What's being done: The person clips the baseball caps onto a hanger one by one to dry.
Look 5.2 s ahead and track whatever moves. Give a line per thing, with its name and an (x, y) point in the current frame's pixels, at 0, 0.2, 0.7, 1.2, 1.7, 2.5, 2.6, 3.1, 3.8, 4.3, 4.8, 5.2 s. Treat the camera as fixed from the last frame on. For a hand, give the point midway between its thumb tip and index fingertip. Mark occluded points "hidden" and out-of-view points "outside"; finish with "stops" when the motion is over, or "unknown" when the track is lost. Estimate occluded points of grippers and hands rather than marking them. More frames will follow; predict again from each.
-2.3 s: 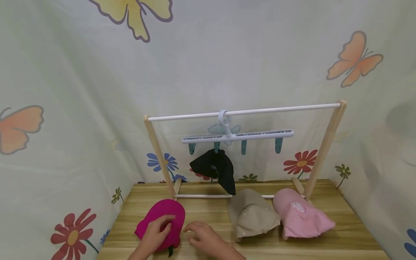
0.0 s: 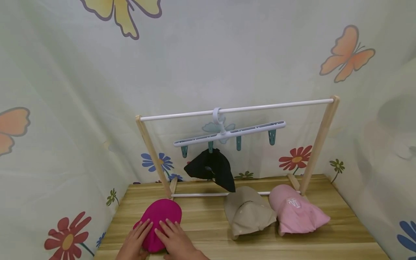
left hand: (156, 235) (157, 234) (159, 233) (156, 230) (152, 227) (151, 229) (151, 229) (153, 228) (155, 225) (157, 222) (156, 219) (157, 218)
right hand: (164, 241) (164, 240) (167, 233) (167, 231) (168, 230) (170, 227) (170, 226) (174, 222) (177, 217) (179, 214) (179, 211) (180, 209)

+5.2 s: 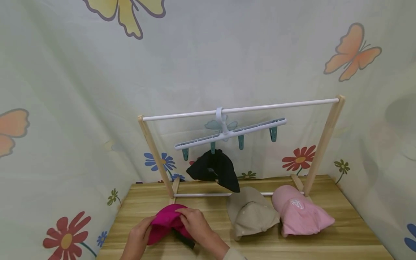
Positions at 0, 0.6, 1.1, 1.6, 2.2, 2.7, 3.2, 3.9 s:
magenta baseball cap: (168, 222) (168, 222) (167, 221) (166, 220) (167, 218) (167, 216) (169, 212) (169, 207)
left hand: (159, 218) (159, 213) (158, 210) (158, 206) (159, 204) (159, 199) (160, 197) (160, 194)
right hand: (182, 209) (183, 208) (182, 207) (182, 204) (183, 204) (183, 202) (185, 198) (185, 194)

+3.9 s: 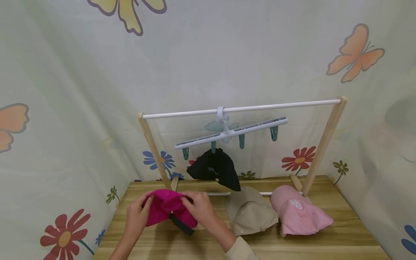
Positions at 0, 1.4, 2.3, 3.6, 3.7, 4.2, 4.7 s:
magenta baseball cap: (168, 207) (172, 199) (175, 192) (180, 183) (180, 183) (184, 180) (185, 181)
left hand: (159, 192) (166, 184) (170, 178) (175, 168) (176, 167) (180, 161) (189, 148)
right hand: (184, 194) (186, 186) (187, 181) (193, 170) (193, 169) (195, 167) (198, 166)

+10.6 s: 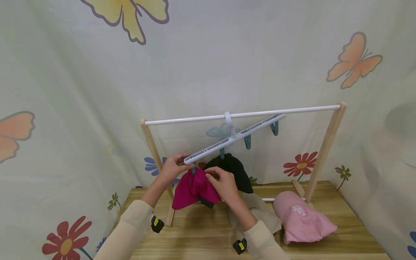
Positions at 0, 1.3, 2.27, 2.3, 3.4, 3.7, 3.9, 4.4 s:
beige baseball cap: (260, 215) (260, 215) (260, 215) (260, 215) (242, 214) stops
left hand: (197, 159) (192, 179) (221, 209) (221, 210) (252, 233) (255, 232) (255, 231) (253, 226)
right hand: (209, 172) (231, 194) (251, 209) (252, 209) (271, 221) stops

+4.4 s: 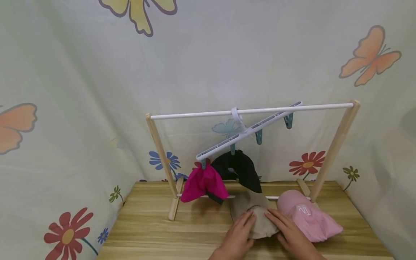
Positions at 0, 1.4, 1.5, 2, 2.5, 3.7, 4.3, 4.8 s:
beige baseball cap: (255, 215) (258, 218) (258, 218) (260, 221) (263, 221) (267, 213) stops
left hand: (256, 225) (253, 222) (252, 221) (251, 217) (249, 213) (252, 204) (258, 197) (262, 195)
right hand: (273, 221) (272, 217) (273, 216) (273, 213) (273, 207) (277, 195) (281, 190) (279, 189)

